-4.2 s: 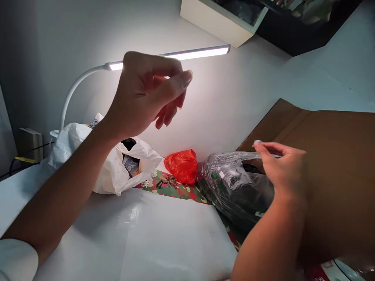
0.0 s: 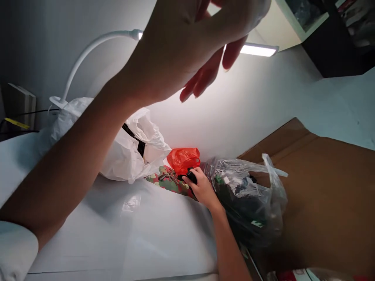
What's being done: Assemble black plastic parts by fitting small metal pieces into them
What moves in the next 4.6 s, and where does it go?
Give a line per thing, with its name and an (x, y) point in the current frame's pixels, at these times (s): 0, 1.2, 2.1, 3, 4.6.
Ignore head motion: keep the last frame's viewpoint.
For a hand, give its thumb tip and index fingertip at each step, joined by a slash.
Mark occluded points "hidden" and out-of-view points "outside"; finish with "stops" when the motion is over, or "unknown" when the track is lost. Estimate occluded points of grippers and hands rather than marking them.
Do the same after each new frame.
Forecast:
bunch of black plastic parts: (190, 178) (194, 193) stops
black rectangular plastic housing: hidden (243, 144) hidden (240, 94) (228, 101)
right hand: (184, 175)/(188, 179) (239, 136)/(233, 142) (116, 246)/(119, 244) (119, 233)/(123, 216) (136, 225)/(124, 227)

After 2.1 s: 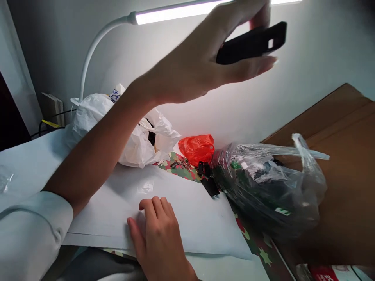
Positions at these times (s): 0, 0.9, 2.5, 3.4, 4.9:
black rectangular plastic housing: hidden (239, 48) (229, 64) (248, 41) (271, 84)
flat silver metal strip: hidden hidden hidden (272, 97) (287, 95)
right hand: (132, 220)/(134, 218) (134, 210)/(137, 196) (148, 204)/(137, 205) unknown

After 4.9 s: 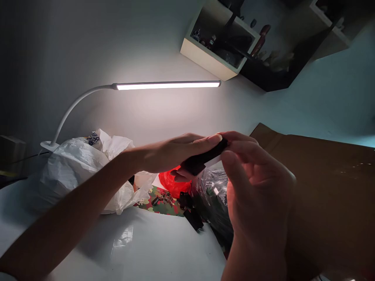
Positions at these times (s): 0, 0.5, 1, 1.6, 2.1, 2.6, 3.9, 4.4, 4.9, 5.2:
black rectangular plastic housing: (204, 155) (204, 155) (205, 155) (208, 144) (204, 133) (197, 120) (203, 139) (205, 138) (211, 141) (211, 141)
flat silver metal strip: (213, 161) (212, 160) (210, 159) (205, 157) (205, 136) (200, 122) hidden hidden hidden hidden
small metal clip: hidden hidden hidden hidden hidden hidden (232, 144) (221, 136) stops
left hand: (228, 137)/(196, 169) (231, 134)/(196, 167) (234, 137)/(200, 169) (243, 143)/(215, 159) (217, 110)/(214, 142) (200, 101)/(215, 123) (229, 132)/(208, 136) (220, 139)/(211, 138) (224, 141)/(212, 142) (224, 141)/(212, 144)
right hand: (220, 149)/(219, 153) (219, 147)/(221, 151) (217, 147)/(228, 147) (197, 155)/(194, 162) (170, 203)/(173, 201) (176, 189)/(177, 190) (235, 142)/(239, 137) (224, 140)/(226, 134) (225, 137)/(225, 134) (226, 138)/(222, 135)

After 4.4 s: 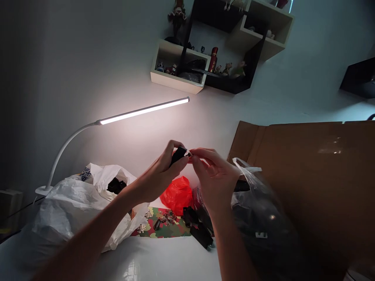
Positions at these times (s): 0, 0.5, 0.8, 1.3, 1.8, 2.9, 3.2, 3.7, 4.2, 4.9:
black rectangular plastic housing: (178, 157) (182, 159) (183, 160) (179, 163) (178, 164) (183, 173) (184, 175) (185, 174) (184, 172) (182, 170)
left hand: (189, 156)/(184, 156) (191, 158)/(185, 160) (191, 158)/(185, 161) (190, 165)/(184, 158) (185, 174)/(182, 155) (193, 177)/(189, 169) (199, 176)/(190, 181) (201, 183)/(193, 187) (199, 182)/(196, 183) (195, 172)/(191, 180)
right hand: (193, 156)/(191, 152) (192, 154)/(191, 151) (192, 155)/(190, 153) (189, 157)/(191, 153) (185, 162)/(190, 160) (190, 175)/(191, 166) (189, 180)/(191, 169) (191, 179)/(193, 171) (190, 180)/(191, 168) (188, 176)/(187, 164)

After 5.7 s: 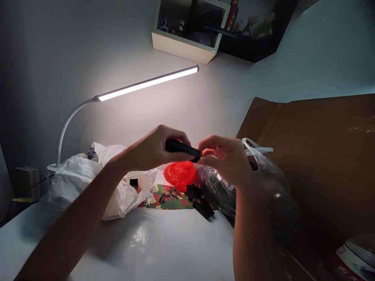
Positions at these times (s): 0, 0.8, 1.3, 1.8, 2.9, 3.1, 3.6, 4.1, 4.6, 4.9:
black rectangular plastic housing: (183, 150) (182, 142) (178, 129) (183, 136) (178, 133) (178, 134) (177, 133) (178, 136) (180, 139) (184, 139)
small flat metal piece: hidden hidden hidden hidden (192, 132) (191, 133) (189, 134) (184, 270) stops
left hand: (196, 158)/(189, 156) (189, 146)/(183, 148) (179, 134)/(185, 128) (189, 142)/(194, 134) (181, 132)/(182, 132) (179, 133)/(181, 131) (177, 133)/(181, 131) (179, 136)/(181, 135) (179, 142)/(184, 137) (184, 142)/(186, 137)
right hand: (189, 159)/(197, 153) (190, 142)/(192, 141) (163, 182)/(165, 180) (160, 185)/(162, 180) (194, 133)/(194, 133) (195, 133)/(192, 135) (192, 136)/(189, 138) (187, 138)/(186, 139) (176, 176)/(182, 181) outside/(180, 274)

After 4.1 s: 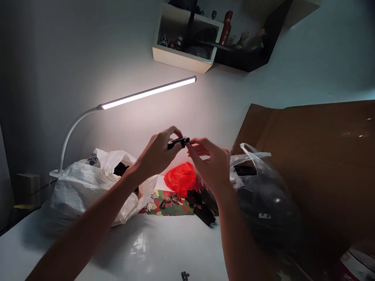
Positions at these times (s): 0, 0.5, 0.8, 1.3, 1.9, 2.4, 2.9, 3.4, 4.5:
black rectangular plastic housing: (179, 143) (180, 145) (184, 145) (187, 147) (186, 142) (186, 146) (184, 146) (180, 160) (180, 157)
small flat metal piece: (185, 276) (185, 276) (185, 276) hidden hidden (204, 149) (202, 148) (198, 166) hidden
left hand: (180, 142)/(181, 141) (179, 148)/(185, 143) (184, 148)/(186, 143) (185, 150)/(185, 146) (192, 148)/(189, 150) (198, 148)/(197, 145) (196, 148)/(198, 146) (194, 164)/(191, 171) (197, 163)/(194, 167)
right hand: (187, 144)/(186, 145) (176, 181)/(183, 186) outside outside (195, 197)/(202, 198) (204, 149)/(208, 150) (203, 151)/(207, 149) (197, 164)/(199, 165) (193, 167)/(194, 166)

